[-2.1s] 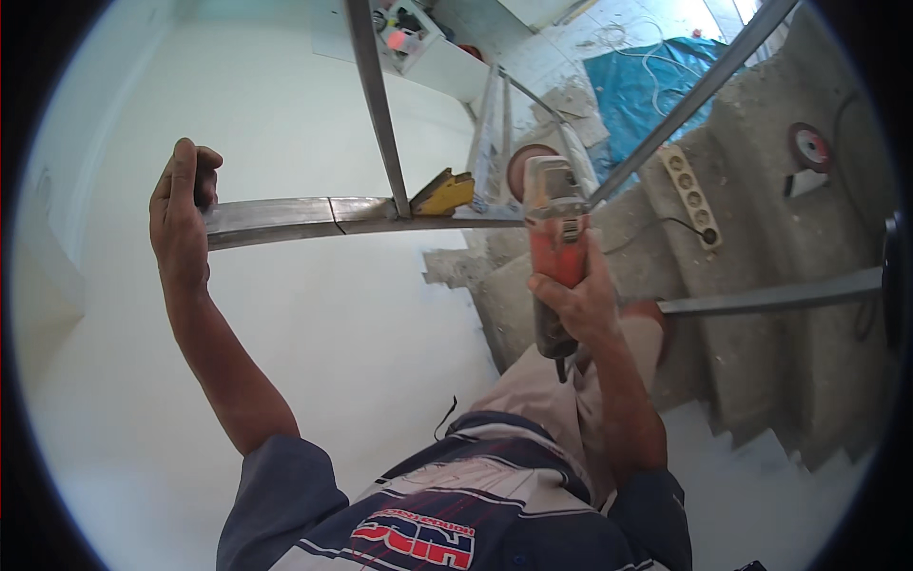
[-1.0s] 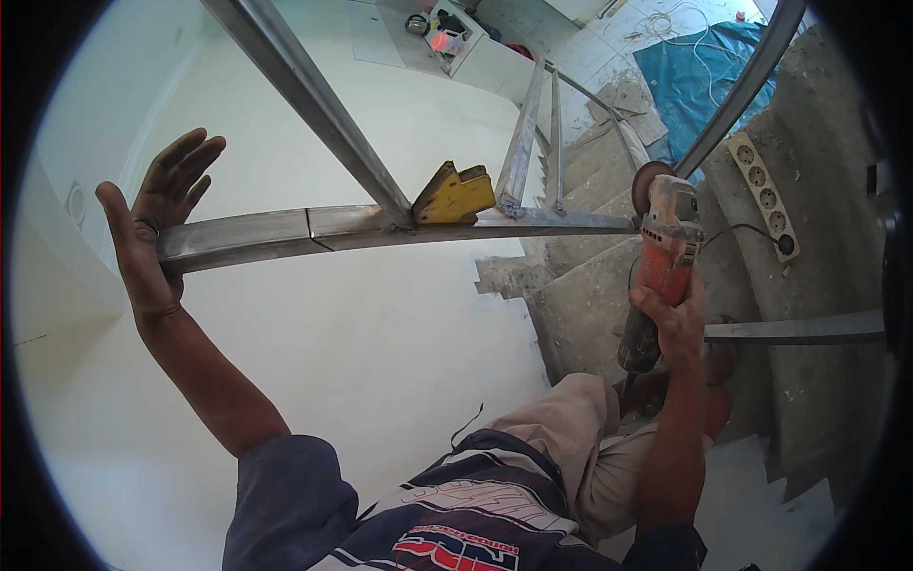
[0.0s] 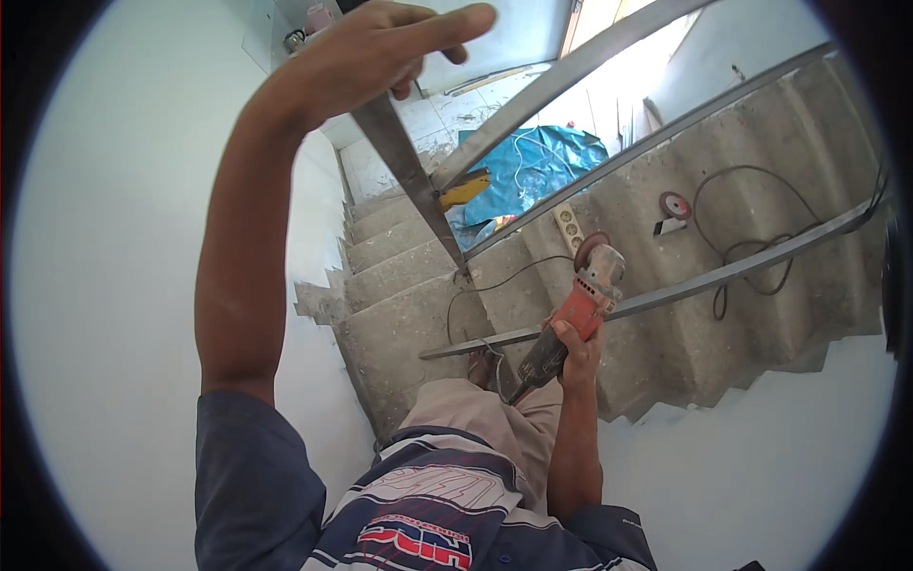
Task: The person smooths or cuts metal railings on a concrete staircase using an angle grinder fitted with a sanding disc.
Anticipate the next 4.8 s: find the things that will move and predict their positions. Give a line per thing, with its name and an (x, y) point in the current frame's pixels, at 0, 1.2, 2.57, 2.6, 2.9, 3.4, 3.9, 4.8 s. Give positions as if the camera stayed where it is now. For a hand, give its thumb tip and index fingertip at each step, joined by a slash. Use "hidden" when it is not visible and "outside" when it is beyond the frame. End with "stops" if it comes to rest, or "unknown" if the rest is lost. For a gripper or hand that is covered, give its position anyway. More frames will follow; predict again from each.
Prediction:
orange angle grinder: (582, 307) (554, 355) (428, 200) (428, 200) (435, 193) (461, 221) (492, 227) (501, 186)
left hand: (486, 32)/(443, 66) (498, 40)/(472, 43) (388, 189)/(422, 219) (388, 186)/(422, 217) (392, 186)/(417, 213) (418, 236)/(443, 255) (463, 264)/(458, 260) (513, 40)/(486, 46)
right hand: (563, 322)/(573, 306) (529, 359)/(554, 352) (394, 196)/(450, 209) (393, 194)/(450, 206) (401, 191)/(459, 196) (432, 224)/(463, 213) (469, 225)/(488, 226) (487, 201)/(494, 177)

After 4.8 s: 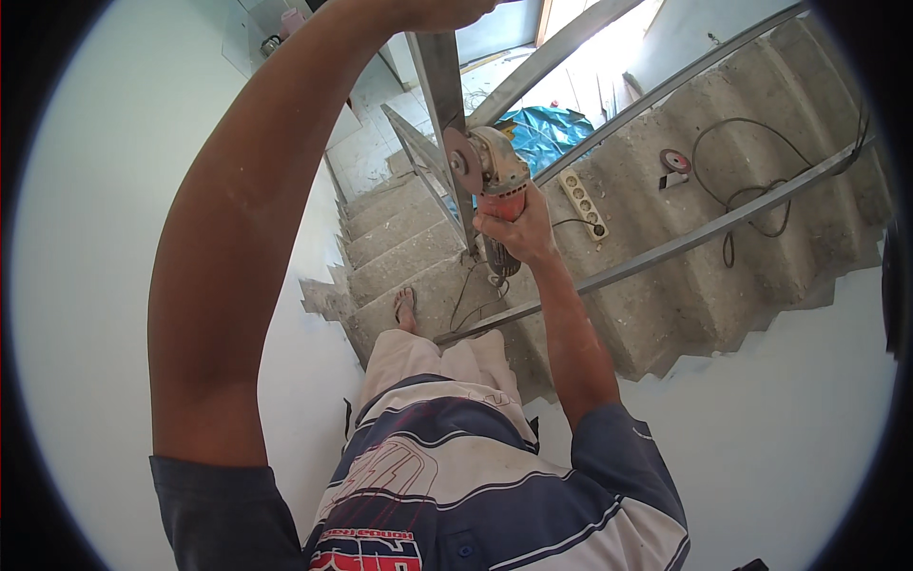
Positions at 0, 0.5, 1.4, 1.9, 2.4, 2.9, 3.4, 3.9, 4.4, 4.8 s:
left hand: outside outside outside outside/(498, 4) outside/(495, 17) outside/(496, 15) (514, 6)/(490, 11) (516, 3)/(486, 16) (516, 3)/(485, 18) (521, 7)/(494, 12)

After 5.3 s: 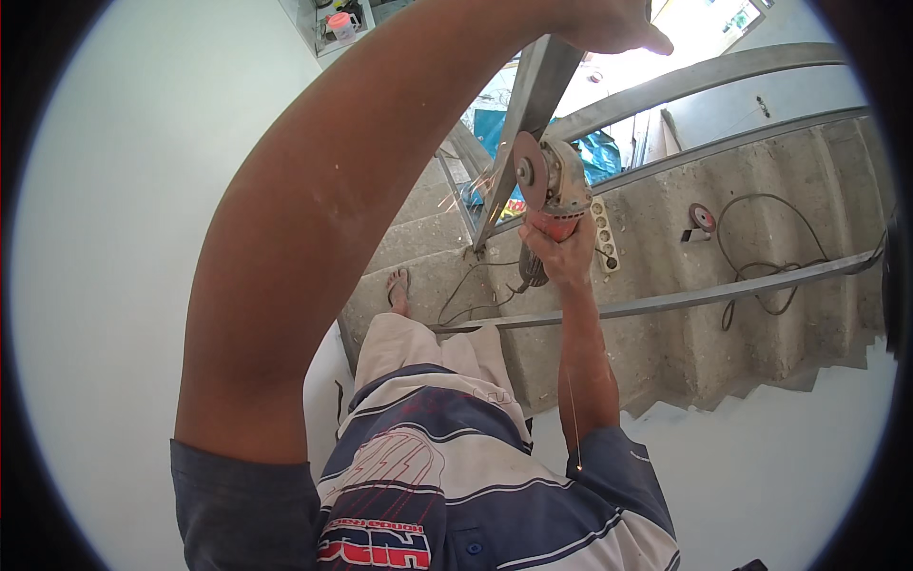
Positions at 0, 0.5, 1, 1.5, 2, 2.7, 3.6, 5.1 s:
left hand: (628, 39)/(610, 37) (638, 35)/(603, 40) (635, 39)/(608, 35) (653, 43)/(611, 48) (656, 41)/(612, 42) (650, 41)/(600, 42) (660, 47)/(600, 45) (637, 21)/(578, 16)

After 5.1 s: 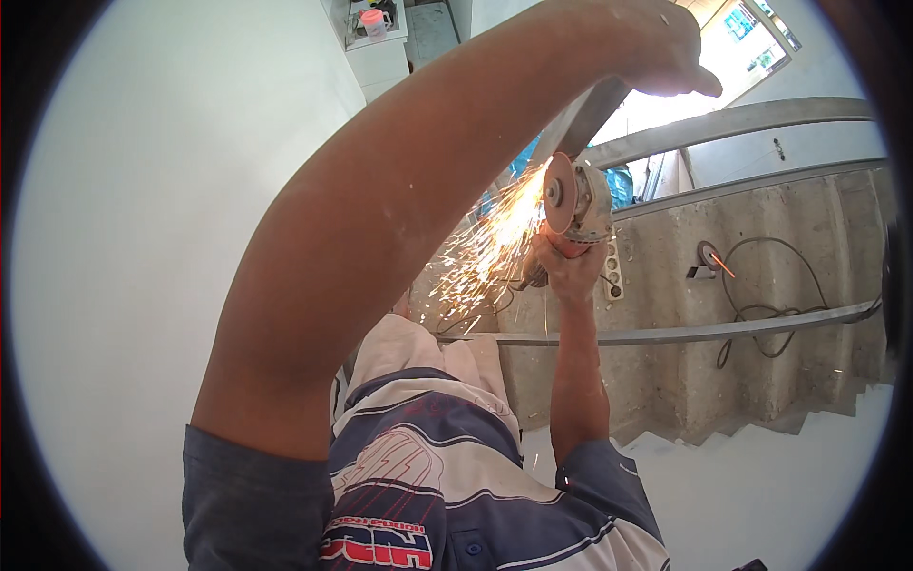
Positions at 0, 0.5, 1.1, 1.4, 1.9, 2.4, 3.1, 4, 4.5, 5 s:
left hand: (679, 66)/(624, 54) (718, 92)/(653, 75) (721, 90)/(656, 81) (722, 101)/(662, 75) (692, 69)/(632, 41) (729, 96)/(665, 88) (742, 123)/(675, 91) (754, 76)/(690, 79) (756, 76)/(695, 68) (760, 77)/(697, 71)

